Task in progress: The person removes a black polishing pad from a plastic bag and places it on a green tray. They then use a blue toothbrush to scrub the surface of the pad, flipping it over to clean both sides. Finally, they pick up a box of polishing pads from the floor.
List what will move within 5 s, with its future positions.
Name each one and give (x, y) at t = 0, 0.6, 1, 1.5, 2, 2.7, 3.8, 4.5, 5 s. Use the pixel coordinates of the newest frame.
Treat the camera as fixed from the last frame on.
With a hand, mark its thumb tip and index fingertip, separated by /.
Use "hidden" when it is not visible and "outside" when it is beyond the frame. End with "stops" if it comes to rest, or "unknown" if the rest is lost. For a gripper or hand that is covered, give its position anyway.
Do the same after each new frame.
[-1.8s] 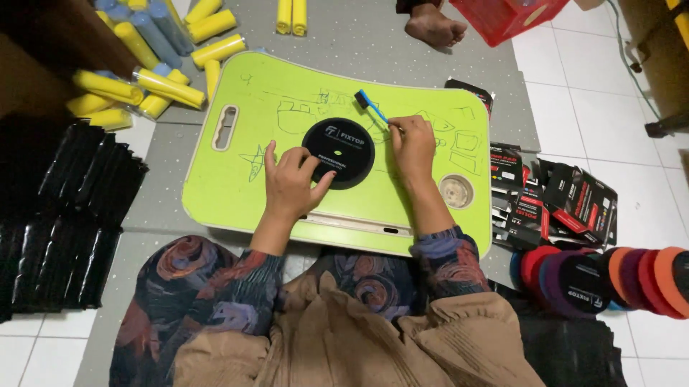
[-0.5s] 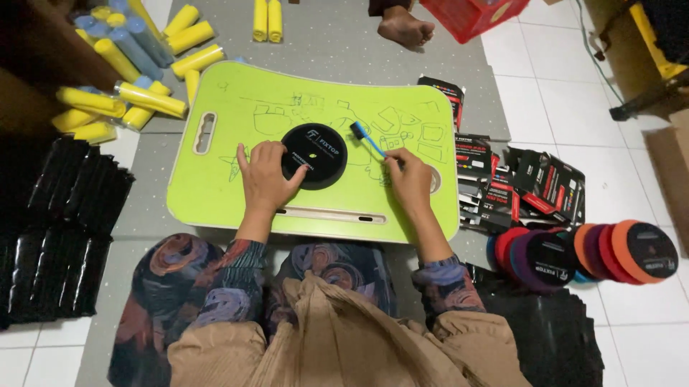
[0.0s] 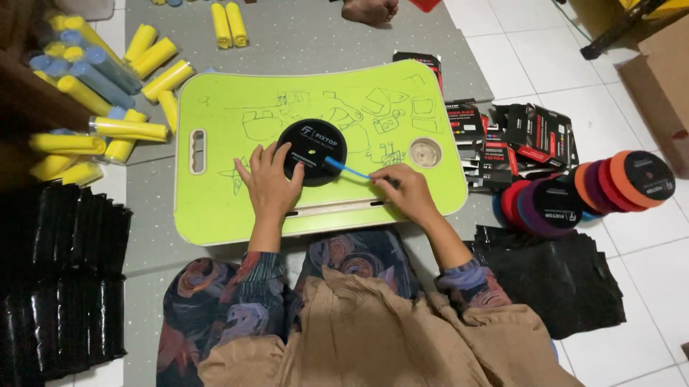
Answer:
black round polishing pad: (311, 152) (313, 155) (312, 153) (312, 151) (315, 152) (318, 122) (285, 97) (277, 143) (274, 142)
blue toothbrush: (354, 172) (371, 138) (350, 117) (314, 133) (348, 90) (353, 86) (370, 75) (335, 112) (336, 99)
left hand: (303, 167)/(290, 148) (302, 170)/(289, 148) (303, 167)/(280, 147) (303, 165)/(279, 146) (315, 144)/(286, 131) (304, 109)/(287, 110) (284, 130)/(276, 103) (295, 174)/(249, 153) (290, 173)/(246, 152)
right hand: (379, 180)/(373, 174) (385, 155)/(379, 148) (365, 136)/(358, 129) (339, 137)/(332, 135) (365, 103)/(362, 96) (372, 103)/(366, 97) (385, 93)/(382, 85) (358, 121)/(353, 115) (351, 117)/(349, 111)

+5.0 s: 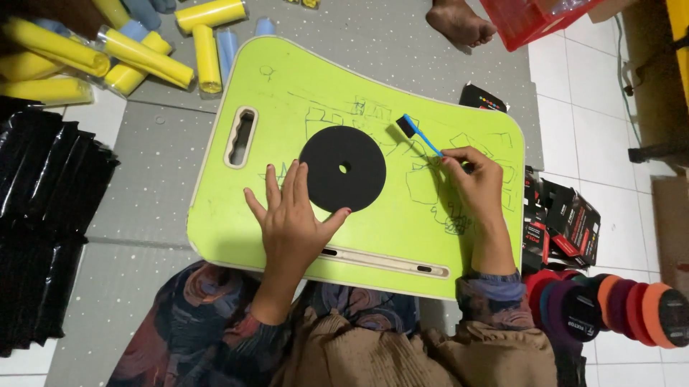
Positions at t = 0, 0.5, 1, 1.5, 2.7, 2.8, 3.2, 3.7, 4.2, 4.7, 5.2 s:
black round polishing pad: (342, 169) (342, 169) (341, 168) (398, 114) (350, 158) (355, 165) (356, 163) (357, 165) (360, 166) (344, 164) (343, 163)
blue toothbrush: (424, 139) (408, 150) (364, 172) (389, 131) (414, 124) (414, 122) (402, 124) (351, 143) (357, 143) (387, 138) (406, 126)
left hand: (346, 210)/(305, 170) (345, 212)/(303, 167) (343, 211)/(294, 165) (339, 211)/(308, 169) (357, 206)/(342, 183) (358, 207)/(343, 184) (357, 206)/(344, 183) (358, 208)/(346, 183) (357, 209)/(346, 184) (353, 207)/(334, 187) (355, 208)/(333, 186)
right hand: (434, 166)/(434, 158) (423, 171)/(421, 164) (396, 179)/(389, 175) (407, 154)/(406, 145) (430, 148)/(429, 141) (428, 148)/(426, 141) (417, 148)/(414, 143) (382, 157)/(376, 153) (388, 154)/(384, 149) (412, 153)/(408, 146) (422, 149)/(419, 141)

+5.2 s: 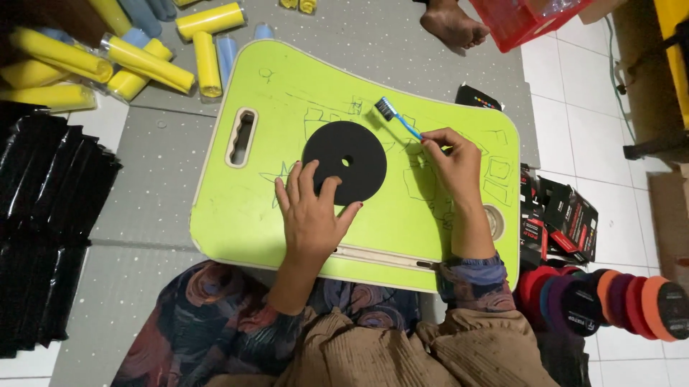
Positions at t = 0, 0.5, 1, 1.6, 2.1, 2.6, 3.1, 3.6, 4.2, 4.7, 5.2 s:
black round polishing pad: (344, 162) (363, 171) (358, 188) (359, 178) (357, 167) (348, 169) (345, 157) (342, 159) (350, 162) (353, 166) (359, 167)
blue toothbrush: (406, 125) (379, 136) (392, 134) (387, 146) (395, 124) (397, 126) (381, 169) (386, 174) (393, 137) (365, 152) (374, 133)
left hand: (357, 206)/(335, 184) (365, 207)/(341, 176) (356, 199)/(334, 201) (362, 208)/(339, 175) (359, 210)/(342, 177) (366, 210)/(336, 181) (350, 197)/(326, 172) (351, 201)/(323, 179) (356, 206)/(311, 164) (358, 208)/(317, 169) (357, 210)/(329, 176)
right hand: (421, 147)/(418, 139) (403, 153)/(399, 146) (411, 138)/(408, 135) (413, 156)/(409, 149) (409, 146)/(405, 140) (414, 149)/(412, 140) (403, 169)/(400, 163) (410, 174)/(408, 168) (413, 156)/(411, 150) (393, 159)/(392, 152) (401, 151)/(396, 143)

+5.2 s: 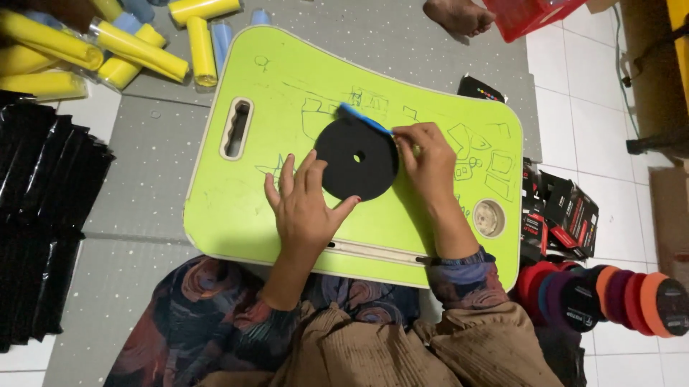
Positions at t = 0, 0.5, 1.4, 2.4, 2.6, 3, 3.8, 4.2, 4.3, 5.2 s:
black round polishing pad: (356, 158) (361, 156) (351, 157) (335, 138) (337, 145) (317, 151) (316, 150) (316, 149) (320, 152) (358, 163)
blue toothbrush: (372, 123) (366, 137) (404, 111) (364, 139) (407, 113) (372, 174) (389, 160) (393, 131) (415, 112) (386, 129)
left hand: (355, 202)/(326, 167) (345, 191)/(342, 186) (353, 190)/(331, 164) (360, 196)/(320, 164) (347, 193)/(320, 171) (344, 191)/(312, 176) (342, 190)/(311, 174) (341, 191)/(312, 174) (346, 193)/(314, 175) (354, 198)/(332, 172)
right hand: (401, 142)/(395, 133) (399, 147)/(395, 140) (420, 130)/(419, 123) (394, 147)/(392, 140) (423, 134)/(422, 126) (395, 169)/(391, 162) (412, 158)/(410, 149) (415, 147)/(414, 139) (426, 139)/(425, 130) (411, 144)/(408, 137)

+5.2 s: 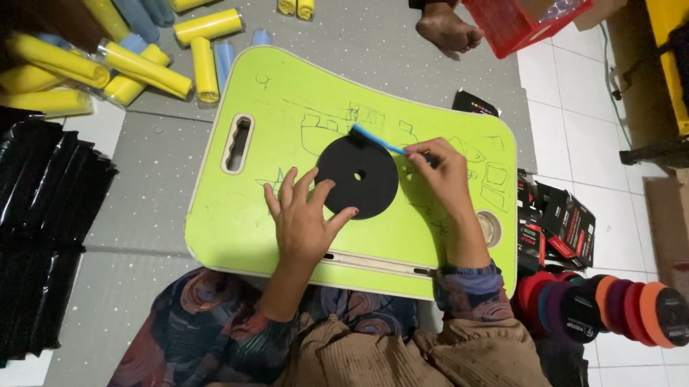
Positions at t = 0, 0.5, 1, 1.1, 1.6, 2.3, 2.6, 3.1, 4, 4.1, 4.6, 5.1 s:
black round polishing pad: (357, 176) (356, 177) (358, 176) (359, 178) (350, 171) (360, 180) (356, 173) (357, 173) (351, 168) (345, 169) (345, 152) (352, 173)
blue toothbrush: (384, 144) (346, 159) (353, 152) (384, 137) (409, 128) (359, 150) (358, 156) (342, 164) (385, 165) (412, 129) (389, 143) (359, 163)
left hand: (354, 211)/(333, 186) (355, 211)/(331, 189) (355, 212)/(331, 189) (355, 211)/(331, 189) (327, 199)/(335, 195) (361, 213)/(331, 181) (347, 205)/(327, 187) (337, 199)/(329, 190) (341, 202)/(324, 174) (348, 207)/(321, 182) (358, 216)/(329, 180) (356, 214)/(340, 190)
right hand: (409, 158)/(406, 151) (380, 165)/(376, 159) (387, 161)/(385, 155) (410, 150)/(407, 147) (426, 146)/(424, 139) (389, 160)/(386, 154) (387, 165)/(384, 159) (378, 167)/(374, 161) (409, 165)/(408, 162) (425, 150)/(426, 146) (410, 158)/(409, 151) (391, 165)/(387, 159)

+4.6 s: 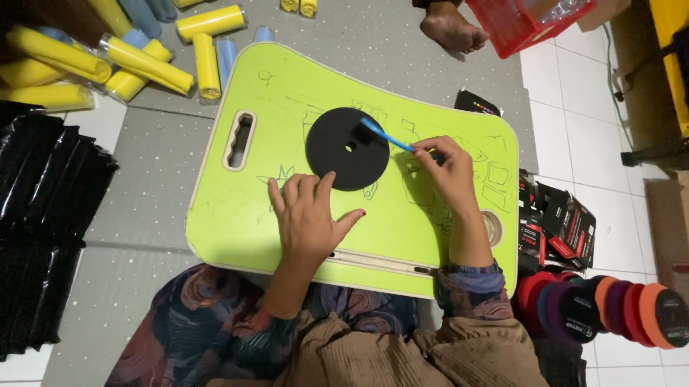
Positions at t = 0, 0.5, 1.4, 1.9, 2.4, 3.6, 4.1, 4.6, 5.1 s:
black round polishing pad: (348, 148) (355, 169) (340, 156) (332, 152) (330, 151) (307, 141) (320, 147) (342, 167) (351, 170)
blue toothbrush: (392, 140) (361, 160) (370, 156) (405, 132) (413, 134) (373, 166) (406, 129) (399, 136) (363, 172)
left hand: (360, 212)/(331, 177) (358, 211)/(342, 187) (343, 201)/(327, 180) (334, 194)/(325, 181) (333, 193)/(326, 182) (323, 196)/(314, 168) (329, 196)/(320, 174) (361, 205)/(327, 187) (357, 207)/(327, 183)
right hand: (412, 155)/(411, 149) (393, 162)/(389, 156) (400, 163)/(397, 156) (421, 153)/(418, 145) (426, 155)/(423, 148) (401, 166)/(396, 160) (421, 152)/(419, 143) (421, 156)/(419, 149) (396, 170)/(391, 163)

